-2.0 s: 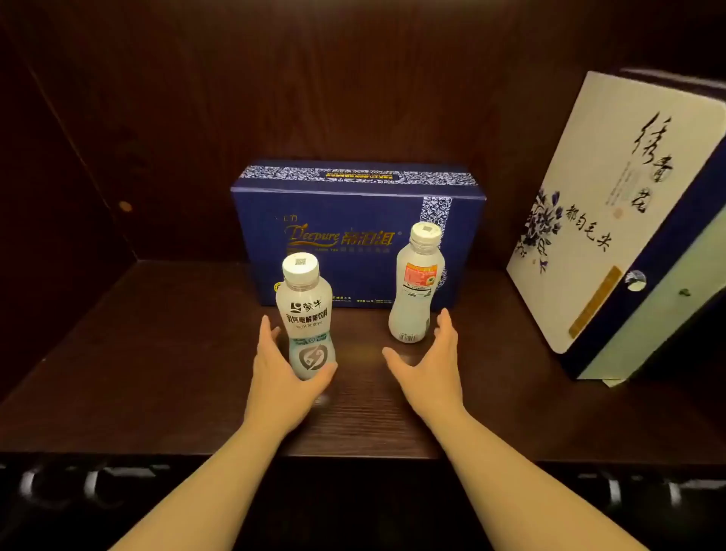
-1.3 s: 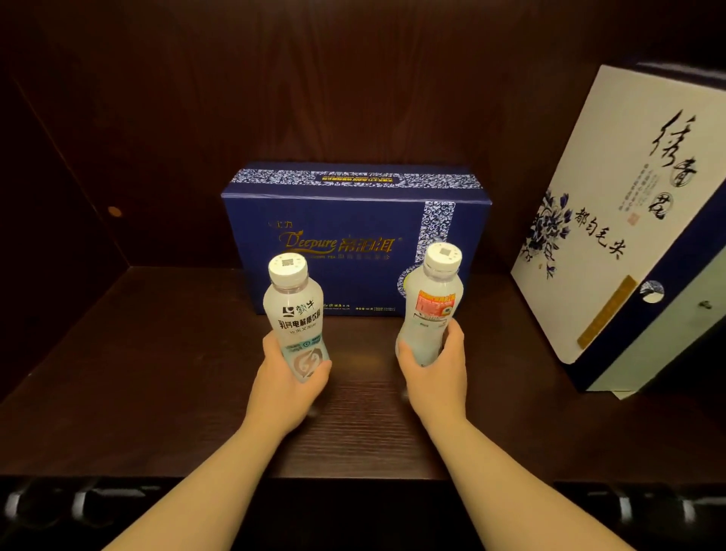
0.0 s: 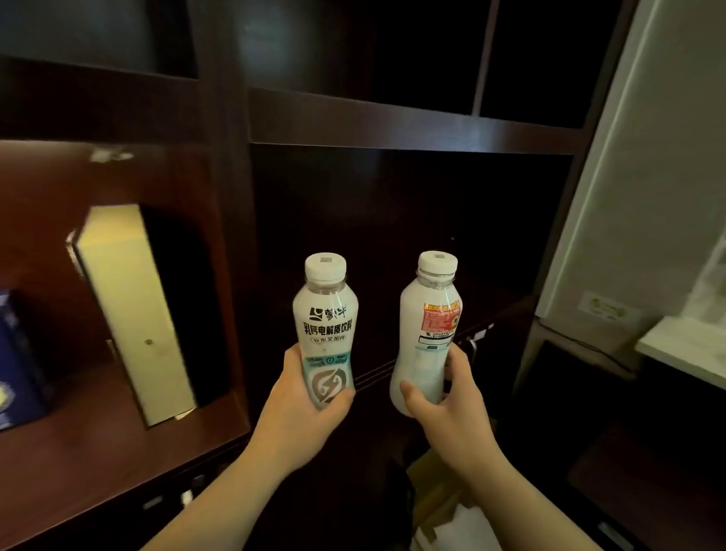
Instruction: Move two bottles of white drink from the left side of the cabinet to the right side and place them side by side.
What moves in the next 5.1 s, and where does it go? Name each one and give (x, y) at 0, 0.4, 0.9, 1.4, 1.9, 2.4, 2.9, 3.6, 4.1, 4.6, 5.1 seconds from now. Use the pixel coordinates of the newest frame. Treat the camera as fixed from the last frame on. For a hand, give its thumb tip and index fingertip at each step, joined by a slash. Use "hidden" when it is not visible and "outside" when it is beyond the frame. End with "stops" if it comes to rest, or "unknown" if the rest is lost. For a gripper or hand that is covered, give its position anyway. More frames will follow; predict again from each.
white drink bottle: (326, 332) (365, 298) (359, 290) (347, 320) (354, 323) stops
white drink bottle: (428, 333) (446, 306) (411, 292) (380, 312) (378, 316) stops
left hand: (352, 392)/(323, 353) (384, 341)/(363, 311) (374, 319)/(354, 300) (367, 343)/(346, 328) (372, 343)/(345, 327) (369, 342)/(347, 326) (369, 341)/(352, 324) (369, 340)/(349, 325) (369, 342)/(350, 326) (372, 341)/(351, 326) (371, 349)/(352, 331)
right hand: (397, 384)/(429, 338) (424, 345)/(445, 310) (400, 319)/(412, 292) (379, 337)/(384, 311) (377, 340)/(380, 318) (377, 340)/(381, 317) (376, 341)/(381, 317) (372, 344)/(377, 318) (376, 344)/(380, 316) stops

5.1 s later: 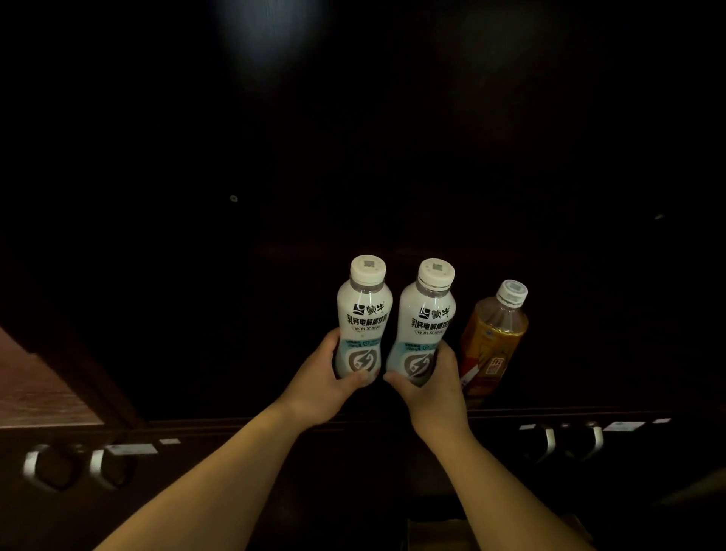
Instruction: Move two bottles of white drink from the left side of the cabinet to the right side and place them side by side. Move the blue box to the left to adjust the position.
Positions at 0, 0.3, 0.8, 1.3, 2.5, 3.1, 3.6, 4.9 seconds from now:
white drink bottle: (363, 319) (369, 326) (378, 328) (377, 327) (390, 328) (391, 329) (393, 329) outside
left hand: (368, 375)/(355, 330) (373, 380)/(359, 333) (380, 382)/(367, 334) (381, 382)/(357, 329) (386, 381)/(370, 335) (390, 384)/(372, 336) (401, 388)/(371, 334) outside
right hand: (383, 376)/(419, 334) (389, 390)/(420, 341) (400, 393)/(426, 341) (460, 414)/(500, 388) (455, 385)/(482, 338) (454, 384)/(481, 337) (455, 383)/(490, 329) outside

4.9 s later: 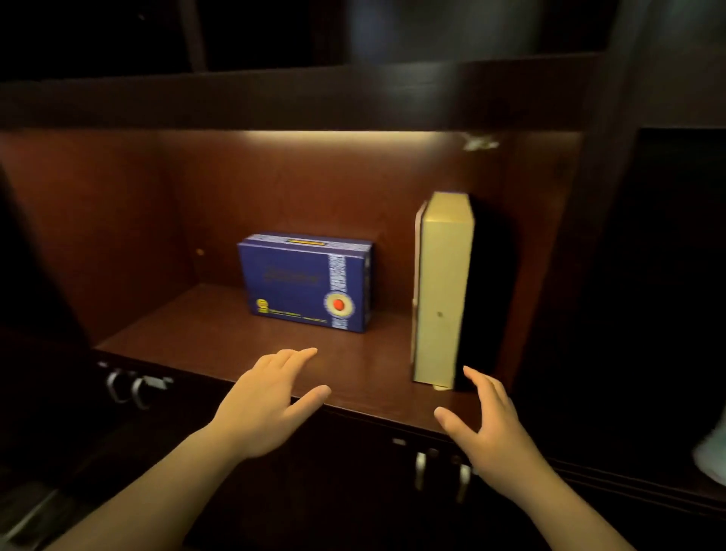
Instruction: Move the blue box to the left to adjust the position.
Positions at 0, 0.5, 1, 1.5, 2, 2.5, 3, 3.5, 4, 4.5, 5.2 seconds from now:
blue gift box: (306, 284) (306, 284) (306, 284) (298, 284) (241, 304) (223, 314) (250, 322) (237, 322) (210, 316) (206, 314) (180, 308)
left hand: (327, 386)/(318, 344) (214, 292)/(208, 281) (238, 245)/(234, 249) (225, 239)/(243, 247) (154, 248)/(183, 256) (132, 266)/(163, 269) (170, 344)/(173, 310) (159, 347)/(165, 312) (145, 269)/(159, 271) (148, 270)/(158, 265) (124, 270)/(135, 264)
right hand: (437, 406)/(463, 362) (338, 300)/(364, 280) (355, 250)/(376, 259) (359, 261)/(353, 257) (315, 281)/(304, 274) (296, 291)/(292, 284) (260, 358)/(299, 335) (239, 350)/(289, 334) (281, 282)/(283, 282) (271, 286)/(281, 280) (244, 281)/(252, 274)

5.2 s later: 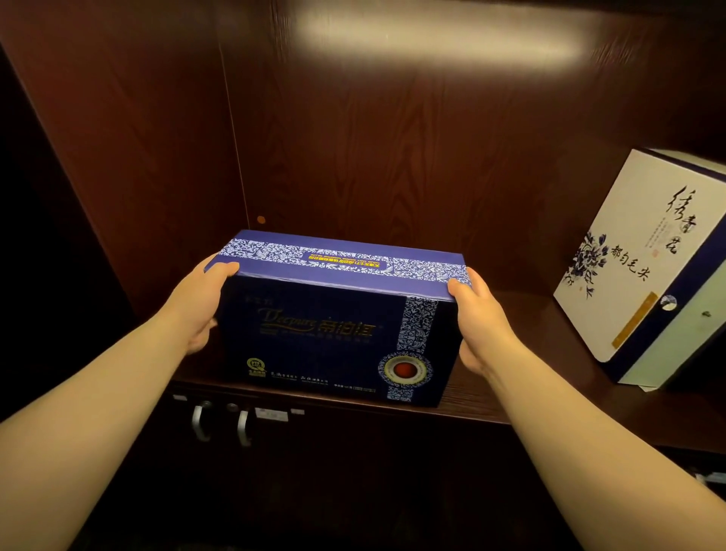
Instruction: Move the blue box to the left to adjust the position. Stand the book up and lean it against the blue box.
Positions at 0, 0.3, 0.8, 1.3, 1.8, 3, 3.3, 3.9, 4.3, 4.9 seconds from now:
blue gift box: (338, 322) (337, 322) (336, 322) (346, 331) (346, 331) (346, 331) (346, 331) (346, 331) (347, 325) (373, 322)
white and blue book-shaped box: (656, 267) (656, 267) (656, 267) (656, 267) (656, 267) (636, 279) (618, 298) (593, 315) (590, 309) (595, 306)
left hand: (235, 265)/(236, 252) (234, 265)/(234, 251) (234, 265)/(233, 252) (418, 201)/(407, 182) (611, 164)/(581, 175) (594, 165)/(577, 156) (562, 191)/(547, 178) (532, 273)/(513, 209) (378, 315)/(403, 240) (412, 312)/(437, 242)
right hand: (449, 280)/(445, 267) (449, 280)/(446, 268) (448, 279)/(452, 266) (640, 251)/(664, 236) (705, 237)/outside outside outside (703, 312)/(694, 273) (660, 354)/(649, 314) (658, 349)/(645, 315)

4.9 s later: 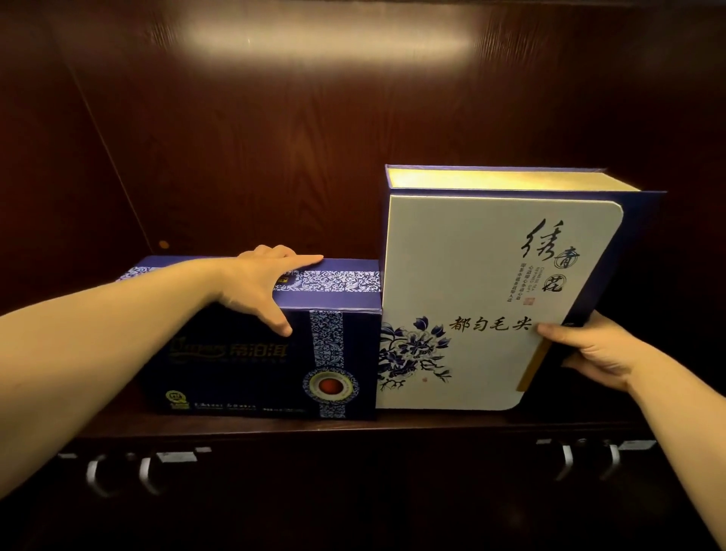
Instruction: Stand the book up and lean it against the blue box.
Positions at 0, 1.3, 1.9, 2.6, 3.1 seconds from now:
white and blue book-shaped box: (493, 295) (505, 284) (503, 287) (510, 293) (515, 290)
left hand: (291, 330)/(320, 252) (167, 356)/(133, 333) (396, 285)/(355, 216) (412, 293)/(403, 253) (102, 276)/(74, 271)
right hand: (538, 333)/(529, 300) (576, 313)/(559, 320) (567, 325)/(557, 335) (576, 337)/(559, 345) (590, 322)/(559, 323)

